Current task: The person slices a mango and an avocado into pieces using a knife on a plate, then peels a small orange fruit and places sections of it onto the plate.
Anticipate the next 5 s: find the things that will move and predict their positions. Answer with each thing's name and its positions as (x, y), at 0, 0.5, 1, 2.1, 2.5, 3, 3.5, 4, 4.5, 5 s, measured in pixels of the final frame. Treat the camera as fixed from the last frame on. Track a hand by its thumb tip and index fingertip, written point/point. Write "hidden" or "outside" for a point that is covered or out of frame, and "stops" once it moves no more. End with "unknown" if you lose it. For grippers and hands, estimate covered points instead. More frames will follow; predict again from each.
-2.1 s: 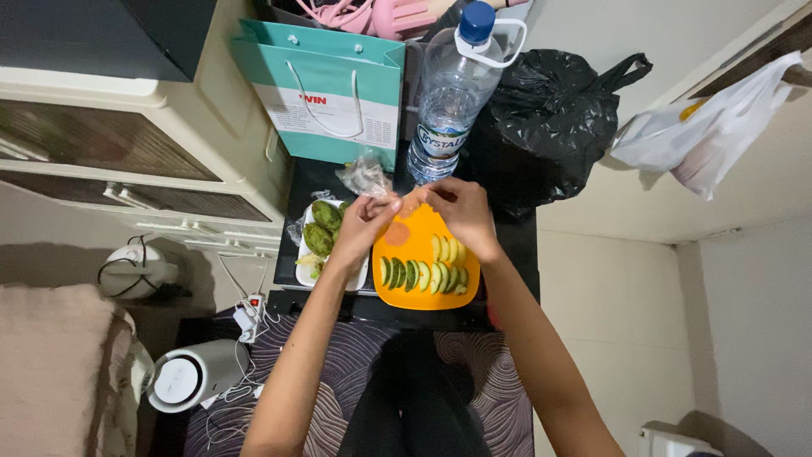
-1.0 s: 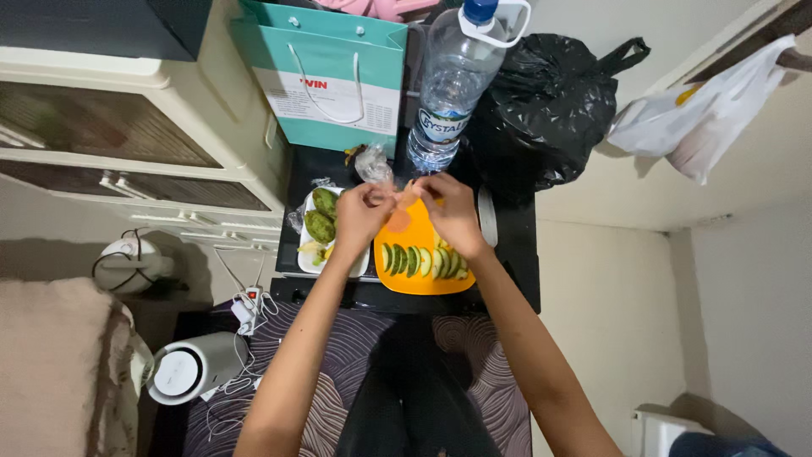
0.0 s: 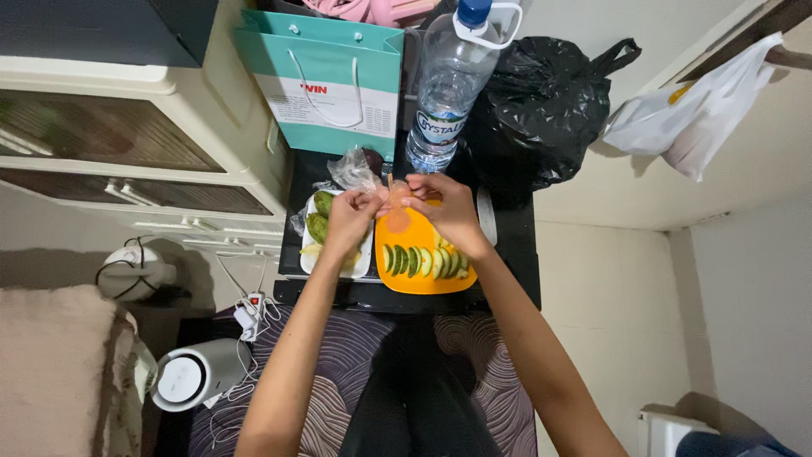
clear plastic bag of orange seasoning: (395, 197) (392, 195) (395, 185) (376, 175) stops
left hand: (380, 199)/(383, 198) (384, 199)/(383, 202) (386, 190)/(386, 193) (350, 175)/(321, 151) (368, 186)/(350, 162) (369, 189)/(359, 180) (366, 182)/(358, 177) (354, 183)/(348, 174) (343, 178)/(334, 163) (329, 202)/(320, 176)
right hand: (405, 199)/(408, 180) (404, 195)/(405, 190) (410, 185)/(410, 180) (389, 169)/(389, 164) (382, 174)/(382, 171) (389, 181)/(386, 170) (388, 184)/(385, 167) (387, 178)/(382, 164) (387, 183)/(385, 164) (427, 181)/(429, 163)

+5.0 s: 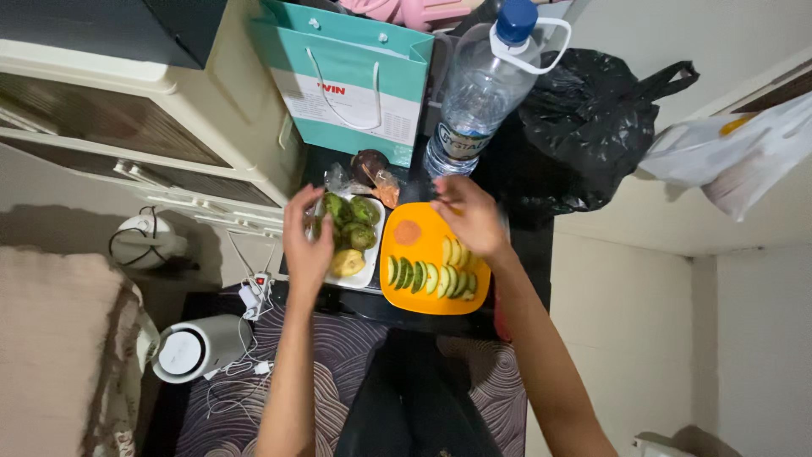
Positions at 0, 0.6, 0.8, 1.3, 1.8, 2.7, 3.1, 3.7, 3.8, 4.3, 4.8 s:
small green mango: (317, 228) (317, 228) (317, 228) (317, 228) (319, 237) (429, 262) (418, 269) (366, 285) (359, 282) (321, 290) (312, 283)
red-handled kitchen knife: (502, 305) (502, 305) (502, 305) (502, 305) (502, 305) (498, 263) (523, 287) (362, 302) (352, 303) (318, 293) (307, 285)
left hand: (328, 217)/(320, 190) (364, 279)/(358, 265) (370, 281)/(363, 266) (318, 270)/(310, 256) (330, 247)/(305, 233) (425, 268)/(425, 245) (404, 260)/(421, 251) (347, 264)/(364, 268) (339, 265)/(354, 267) (298, 275)/(313, 273) (288, 272)/(303, 269)
right hand: (433, 203)/(437, 184) (441, 252)/(440, 239) (439, 252)/(440, 239) (428, 246)/(428, 236) (366, 245)/(364, 235) (483, 293)/(502, 267) (506, 306)/(527, 279) (376, 315)/(375, 268) (370, 317)/(368, 271) (342, 313)/(338, 283) (324, 292)/(325, 267)

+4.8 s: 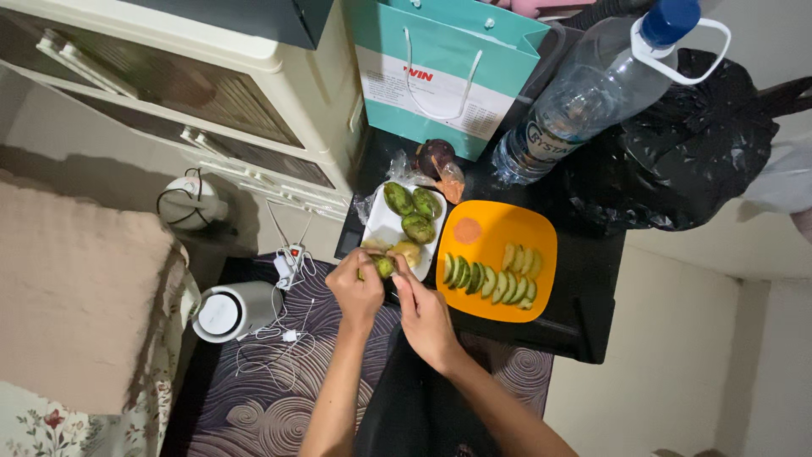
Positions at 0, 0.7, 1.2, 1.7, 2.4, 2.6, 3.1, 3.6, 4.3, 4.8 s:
small green mango: (381, 267) (355, 255) (348, 252) (354, 258) (375, 258) (393, 267) (437, 267) (469, 272) (478, 276) (476, 275)
red-handled kitchen knife: (397, 273) (408, 252) (385, 244) (369, 288) (433, 272) (449, 276) (451, 295) (469, 298) (473, 304) (474, 298)
left hand: (362, 253)/(375, 251) (343, 233)/(369, 246) (336, 246)/(356, 239) (334, 252)/(356, 247) (361, 253)/(376, 236) (374, 251)/(397, 238) (418, 247)/(444, 248) (455, 256)/(475, 257) (458, 261)/(478, 262) (469, 246)/(491, 266)
right hand: (397, 279)/(398, 253) (412, 249)/(399, 262) (383, 245)/(381, 234) (370, 306)/(378, 263) (411, 276)/(410, 259) (423, 282)/(430, 270) (463, 326)/(466, 288) (486, 325)/(491, 286) (489, 335)/(494, 300) (488, 328)/(498, 294)

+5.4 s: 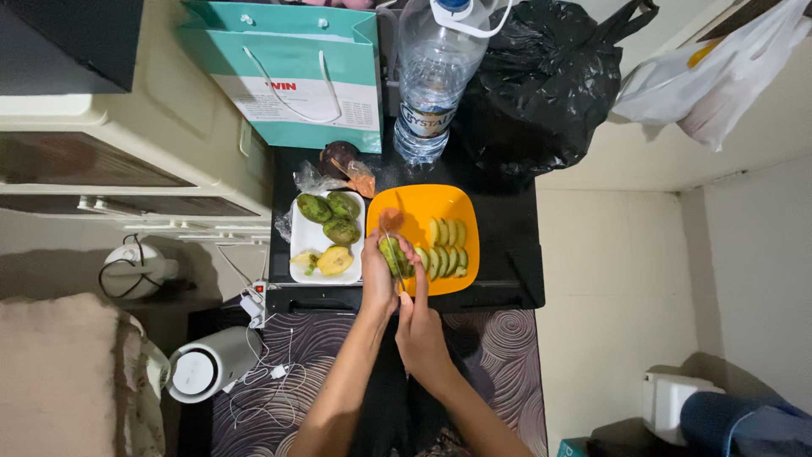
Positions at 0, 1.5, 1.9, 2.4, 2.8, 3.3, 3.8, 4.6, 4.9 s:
small green mango: (395, 255) (394, 254) (396, 251) (398, 250) (393, 243) (396, 248) (396, 242) (394, 238) (387, 238)
red-handled kitchen knife: (401, 279) (405, 267) (411, 260) (409, 261) (408, 265) (398, 257) (413, 256) (416, 272) (406, 285)
left hand: (373, 229)/(401, 246) (380, 226)/(397, 219) (356, 222)/(406, 237) (373, 215)/(413, 217) (401, 227)/(401, 224) (394, 224)/(405, 227) (376, 209)/(413, 223) (378, 218)/(405, 217) (365, 217)/(399, 230)
right hand: (405, 297)/(421, 260) (402, 283)/(422, 245) (422, 279)/(431, 239) (418, 278)/(415, 244) (407, 286)/(423, 244) (398, 286)/(421, 242) (419, 268)/(414, 234) (420, 298)/(429, 254) (414, 304)/(422, 261)

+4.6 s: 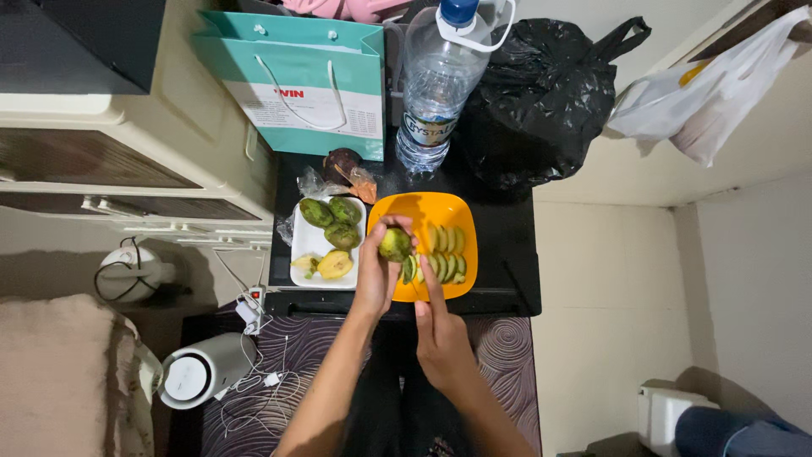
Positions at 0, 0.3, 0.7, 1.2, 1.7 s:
red-handled kitchen knife: (416, 277) (406, 289) (406, 292) (399, 290) (402, 283)
left hand: (379, 224)/(406, 223) (366, 223)/(399, 236) (364, 221)/(396, 232) (355, 224)/(388, 231) (366, 227)/(396, 236)
right hand: (420, 302)/(429, 259) (414, 308)/(422, 266) (414, 311)/(419, 271) (404, 311)/(413, 271) (402, 295)/(418, 256)

